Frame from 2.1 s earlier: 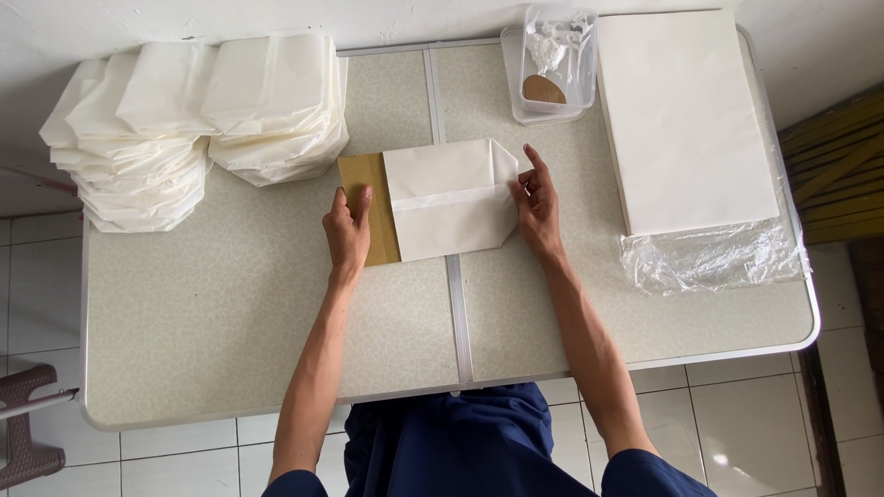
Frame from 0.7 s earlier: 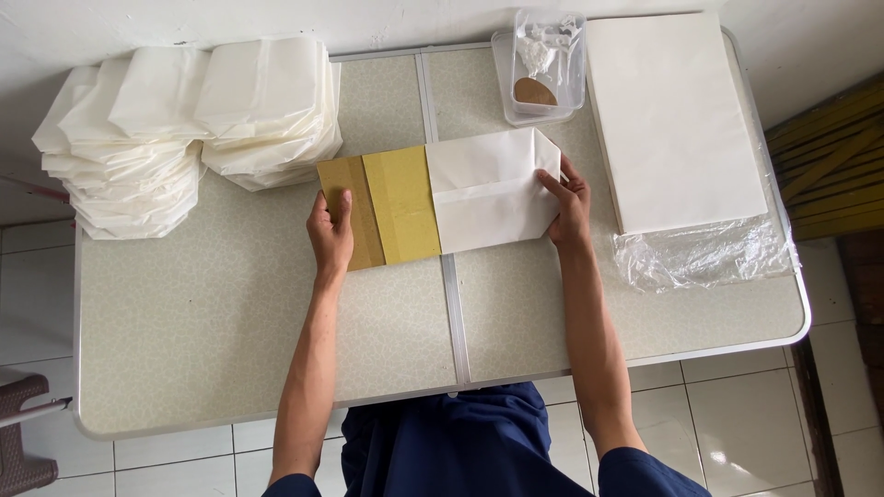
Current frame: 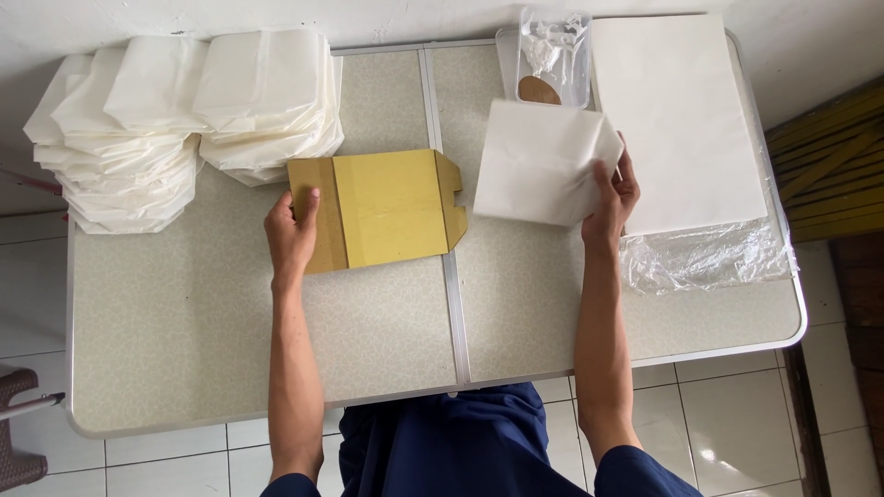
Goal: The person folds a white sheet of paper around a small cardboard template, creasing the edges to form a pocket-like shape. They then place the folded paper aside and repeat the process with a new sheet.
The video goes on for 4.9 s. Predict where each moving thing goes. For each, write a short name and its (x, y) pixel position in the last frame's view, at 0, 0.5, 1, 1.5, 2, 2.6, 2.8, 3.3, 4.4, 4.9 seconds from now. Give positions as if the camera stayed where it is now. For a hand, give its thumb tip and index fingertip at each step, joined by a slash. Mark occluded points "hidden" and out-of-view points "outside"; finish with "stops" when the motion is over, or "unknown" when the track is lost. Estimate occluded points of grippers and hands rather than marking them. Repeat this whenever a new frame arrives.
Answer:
folded white paper bag: (544, 163) (498, 123) (424, 147) (431, 159) (442, 159) (462, 130) (449, 138) (425, 168) (428, 167) (356, 137)
yellow cardboard template: (377, 208) (433, 211) (426, 226) stops
left hand: (318, 193)/(314, 210) (393, 211)/(345, 174) (427, 222)/(416, 216) (402, 221)/(387, 195) (404, 215)/(396, 195) (404, 211)/(405, 204) (390, 203)/(384, 188) (383, 206)/(384, 210) (435, 237)/(429, 228) (374, 205)/(354, 180)
right hand: (599, 161)/(619, 136) (557, 175)/(564, 142) (499, 199)/(512, 159) (489, 198)/(510, 164) (494, 197)/(522, 157) (501, 193)/(522, 157) (500, 194)/(519, 155) (502, 193)/(511, 153) (490, 194)/(511, 161) (490, 195)/(504, 156)

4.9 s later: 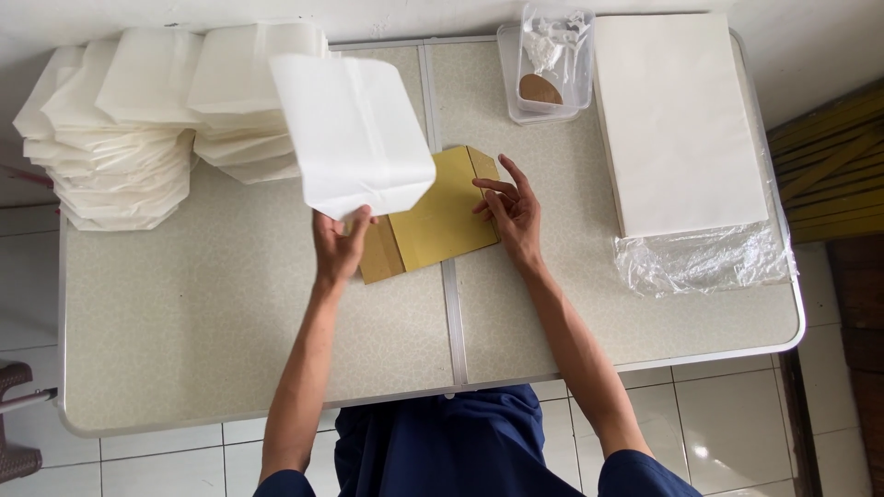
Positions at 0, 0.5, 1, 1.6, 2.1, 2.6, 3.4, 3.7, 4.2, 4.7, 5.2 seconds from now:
folded white paper bag: (354, 135) (243, 71) (261, 73) stops
yellow cardboard template: (428, 217) (428, 217) (428, 217) (431, 212) (448, 208) (449, 210) (433, 242) (430, 250) (430, 250) (430, 250) (437, 243)
white paper sheet: (678, 121) (678, 121) (678, 121) (678, 121) (678, 121) (686, 126) (644, 109) (551, 105) (418, 158) (421, 157) (414, 145)
left hand: (372, 205)/(351, 179) (229, 109)/(154, 95) (229, 90)/(201, 88) (465, 250)/(445, 202) (461, 250)/(459, 204) (456, 243)/(459, 208) (446, 247)/(433, 253) (390, 218)/(429, 208) (376, 199)/(369, 175) (415, 238)/(425, 233) (423, 217)/(404, 184)
right hand: (489, 195)/(503, 156) (488, 193)/(497, 160) (481, 194)/(489, 160) (538, 175)/(559, 139) (608, 178)/(635, 145) (639, 173)/(650, 148) (617, 175)/(626, 157) (514, 199)/(501, 189) (460, 229)/(444, 220) (463, 221)/(443, 207) (481, 213)/(502, 176)

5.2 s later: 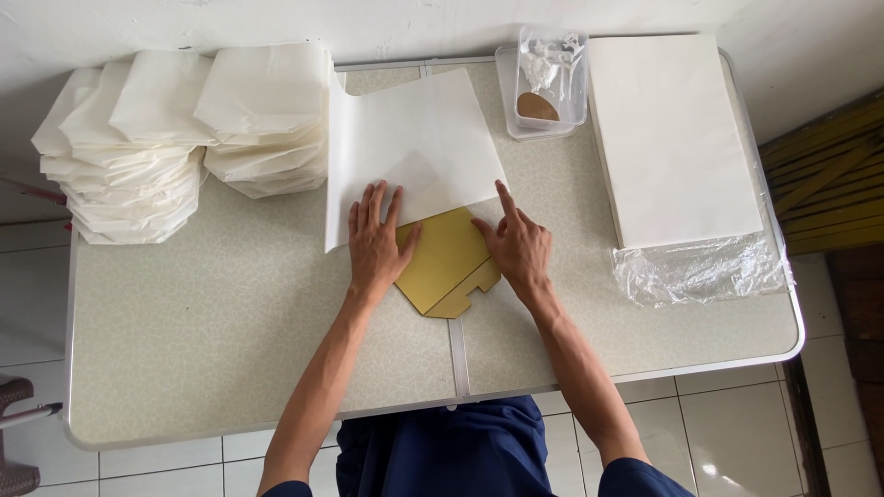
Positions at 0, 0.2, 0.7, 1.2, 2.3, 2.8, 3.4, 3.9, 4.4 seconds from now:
yellow cardboard template: (434, 248) (435, 249) (457, 241) (524, 164) (448, 192) stops
white paper sheet: (412, 155) (416, 152) (405, 150) (443, 194) (443, 225) stops
left hand: (420, 224)/(402, 192) (416, 222)/(399, 191) (383, 211)/(386, 186) (420, 231)/(426, 222) (418, 230)/(409, 194) (422, 236)/(404, 192) (417, 230)/(398, 189) (411, 222)/(405, 196) (425, 234)/(396, 188)
right hand: (476, 220)/(497, 184) (467, 232)/(483, 188) (511, 221)/(527, 161) (587, 192)/(616, 149) (497, 212)/(508, 174) (488, 218)/(505, 172) (487, 214)/(501, 169) (486, 217)/(495, 174) (486, 221)/(494, 175)

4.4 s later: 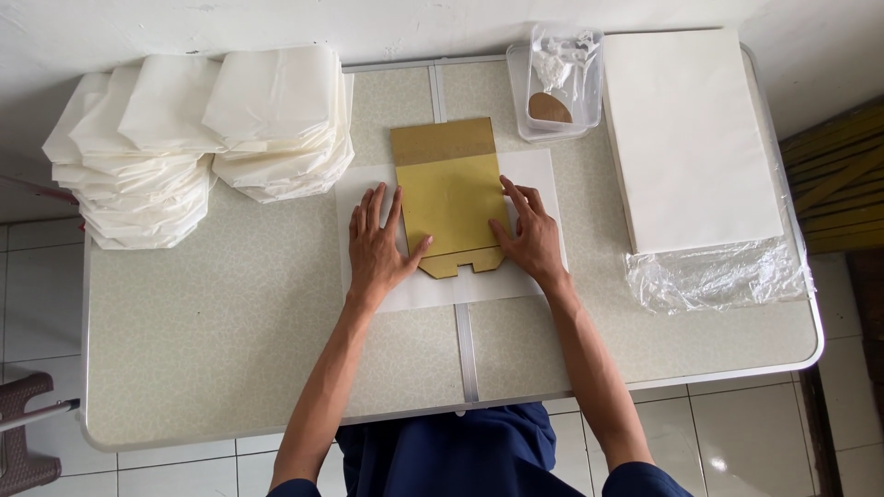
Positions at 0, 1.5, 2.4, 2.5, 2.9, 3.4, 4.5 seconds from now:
left hand: (433, 238)/(404, 191) (434, 238)/(400, 193) (431, 237)/(399, 194) (431, 238)/(399, 194) (430, 236)/(400, 191) (471, 272)/(470, 231) (472, 262)/(471, 231)
right hand: (495, 224)/(504, 178) (501, 219)/(502, 183) (501, 218)/(501, 189) (501, 217)/(501, 189) (498, 218)/(494, 191) (497, 217)/(498, 182) (530, 205)/(556, 161)

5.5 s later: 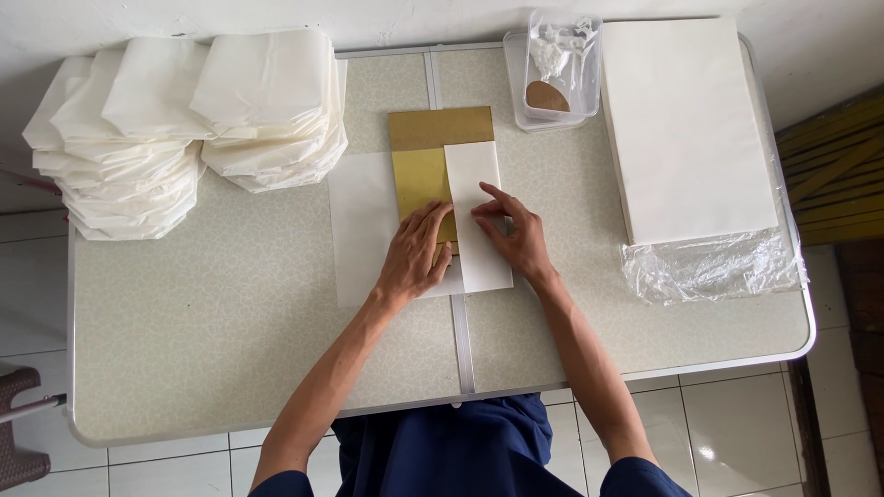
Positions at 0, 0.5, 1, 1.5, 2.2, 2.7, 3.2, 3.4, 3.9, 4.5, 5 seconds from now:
left hand: (447, 245)/(453, 208) (453, 242)/(459, 218) (452, 237)/(459, 218) (451, 212)/(461, 195) (481, 215)/(476, 173) (500, 223)/(505, 200) (501, 204)/(499, 203) (504, 201)/(497, 203) (499, 154)/(507, 166) (496, 142)/(495, 103) (491, 198)/(498, 168)
right hand: (477, 224)/(481, 184) (479, 228)/(479, 185) (502, 209)/(515, 166) (501, 212)/(527, 158) (497, 213)/(538, 156) (498, 212)/(541, 156) (498, 214)/(541, 157) (499, 215)/(544, 156) (500, 211)/(554, 157) (502, 210)/(559, 158) (501, 205)/(562, 150)

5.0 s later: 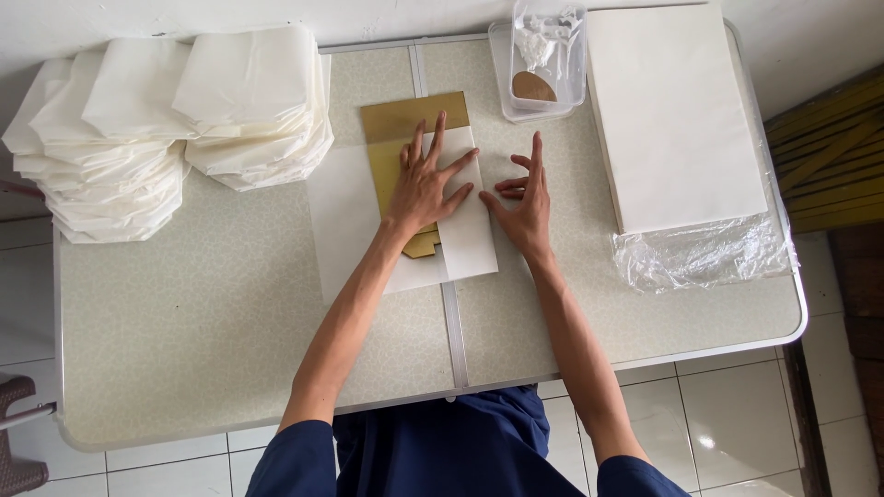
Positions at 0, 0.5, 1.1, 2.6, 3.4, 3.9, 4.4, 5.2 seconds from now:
left hand: (473, 186)/(479, 156) (459, 172)/(478, 157) (453, 173)/(474, 159) (471, 193)/(467, 162) (444, 166)/(454, 149) (447, 167)/(443, 144) (447, 168)/(426, 109) (444, 177)/(470, 169)
right hand: (483, 192)/(540, 134) (468, 166)/(504, 94) (477, 220)/(489, 127) (461, 281)/(494, 177) (479, 231)/(507, 156) (481, 259)/(506, 165) (457, 256)/(493, 161) (471, 273)/(484, 167)

